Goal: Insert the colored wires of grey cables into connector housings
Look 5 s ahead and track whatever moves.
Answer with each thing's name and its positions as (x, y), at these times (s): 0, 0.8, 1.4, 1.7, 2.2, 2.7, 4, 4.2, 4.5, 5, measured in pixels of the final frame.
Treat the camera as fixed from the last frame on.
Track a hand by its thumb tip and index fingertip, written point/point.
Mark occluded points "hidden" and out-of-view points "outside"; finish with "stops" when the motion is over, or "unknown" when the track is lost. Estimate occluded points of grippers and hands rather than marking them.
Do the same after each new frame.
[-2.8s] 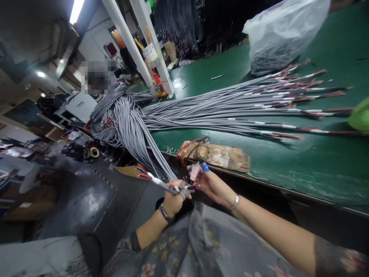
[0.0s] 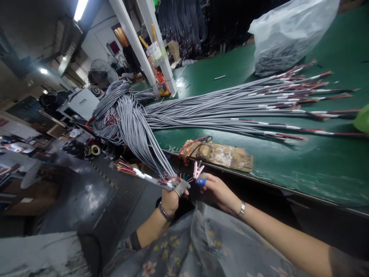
left hand: (186, 181)/(187, 188) (195, 185)/(194, 194) (191, 184)/(189, 190) (191, 182)/(191, 187) (191, 184)/(191, 188) (186, 184)/(186, 190) (191, 182)/(190, 188) (191, 184)/(190, 189) (188, 184)/(188, 191) (192, 189)/(188, 195)
right hand: (196, 179)/(201, 183) (202, 160)/(192, 168) (200, 163)/(193, 168) (202, 163)/(195, 169) (200, 164)/(193, 165) (199, 171)/(192, 176) (200, 163)/(195, 169) (200, 163)/(196, 168) (201, 168)/(193, 175) (191, 184)/(192, 186)

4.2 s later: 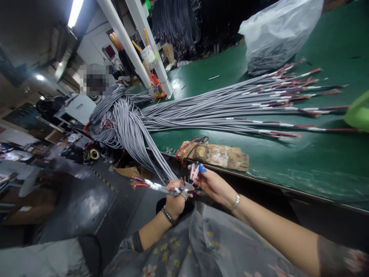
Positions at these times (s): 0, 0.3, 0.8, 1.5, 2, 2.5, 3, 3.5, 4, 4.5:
bunch of grey cables with colored wire ends: (175, 189) (173, 190) (175, 192) (174, 188) (176, 189) (174, 191) (176, 192) (178, 195) (172, 196) (166, 192)
right hand: (197, 165)/(194, 170) (199, 169)/(192, 177) (189, 187)/(191, 188) (200, 165)/(190, 170) (197, 163)/(191, 170) (194, 165)/(190, 170) (199, 164)/(189, 170) (200, 164)/(192, 171) (201, 174)/(196, 180) (203, 195)/(202, 197)

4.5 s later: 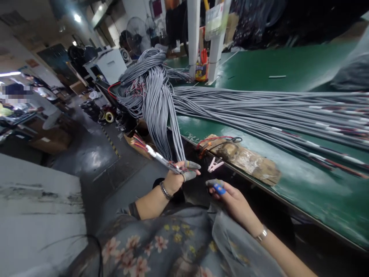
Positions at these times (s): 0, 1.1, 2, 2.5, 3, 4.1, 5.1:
bunch of grey cables with colored wire ends: (177, 169) (180, 170) (148, 173) (127, 174) (157, 176) (184, 179) (182, 172)
single grey cable: hidden hidden (189, 176) (190, 181) (191, 186) (194, 192) hidden
left hand: (198, 173)/(198, 167) (195, 180)/(199, 176) (153, 170)/(159, 166) (125, 163)/(132, 165) (169, 170)/(175, 170) (206, 188)/(194, 191) (201, 176)/(195, 185)
right hand: (214, 185)/(209, 187) (190, 176)/(183, 167) (203, 187)/(196, 189) unknown

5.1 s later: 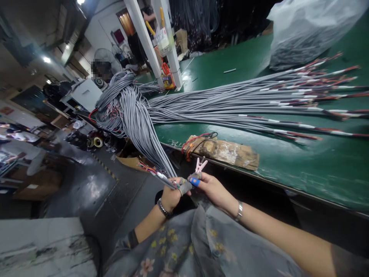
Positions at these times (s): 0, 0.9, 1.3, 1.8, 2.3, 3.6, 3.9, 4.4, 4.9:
bunch of grey cables with colored wire ends: (175, 184) (173, 183) (177, 180) (180, 177) (177, 182) (179, 183) (179, 184) (178, 186) (179, 187)
left hand: (192, 183)/(191, 193) (186, 177)/(188, 186) (196, 180)/(193, 190) (200, 178)/(195, 190) (192, 178)/(192, 190) (193, 176)/(195, 188) (194, 176)/(195, 188) (193, 178)/(194, 190) (198, 183)/(194, 195)
right hand: (188, 179)/(191, 182) (193, 177)/(198, 180) (204, 159)/(196, 167) (202, 157)/(195, 165) (201, 160)/(195, 166) (206, 161)/(200, 170) (205, 157)/(195, 164) (208, 157)/(197, 164) (195, 181)/(195, 180)

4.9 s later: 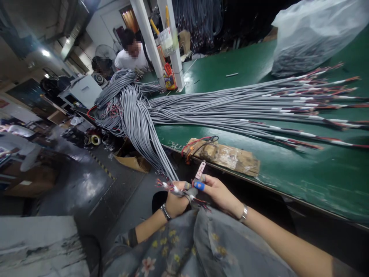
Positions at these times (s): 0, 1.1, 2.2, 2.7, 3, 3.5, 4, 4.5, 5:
left hand: (197, 186)/(192, 198) (196, 180)/(196, 189) (193, 184)/(192, 194) (194, 186)/(191, 197) (193, 185)/(191, 196) (194, 185)/(190, 197) (193, 182)/(191, 196) (200, 179)/(197, 194) (199, 181)/(195, 194)
right hand: (194, 184)/(194, 183) (203, 166)/(201, 175) (199, 180)/(194, 182) (194, 185)/(192, 184) (190, 184)/(191, 182) (188, 183)/(192, 184) (201, 174)/(199, 178) (206, 161)/(200, 174) (206, 158)/(195, 167)

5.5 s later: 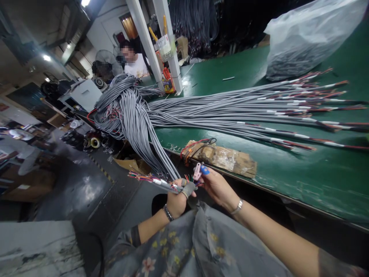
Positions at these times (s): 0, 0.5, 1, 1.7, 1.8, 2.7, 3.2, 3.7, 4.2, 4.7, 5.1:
bunch of grey cables with colored wire ends: (177, 187) (178, 188) (176, 194) (175, 191) (175, 191) (177, 195) (173, 190) (172, 189) (173, 190) (173, 191) (178, 186)
left hand: (192, 182)/(193, 193) (196, 181)/(194, 192) (194, 188)/(192, 199) (195, 188)/(193, 199) (195, 189)/(193, 200) (197, 193)/(191, 202) (189, 186)/(190, 197) (184, 182)/(187, 192) (191, 185)/(189, 197) (186, 184)/(188, 195) (194, 181)/(195, 194)
right hand: (201, 166)/(198, 174) (203, 161)/(193, 170) (194, 186)/(194, 187) (192, 187)/(194, 188) (191, 185)/(193, 187) (191, 180)/(195, 184) (191, 187)/(192, 187) (190, 190)/(197, 195) (187, 183)/(190, 188) (200, 178)/(197, 185) (204, 166)/(199, 178)

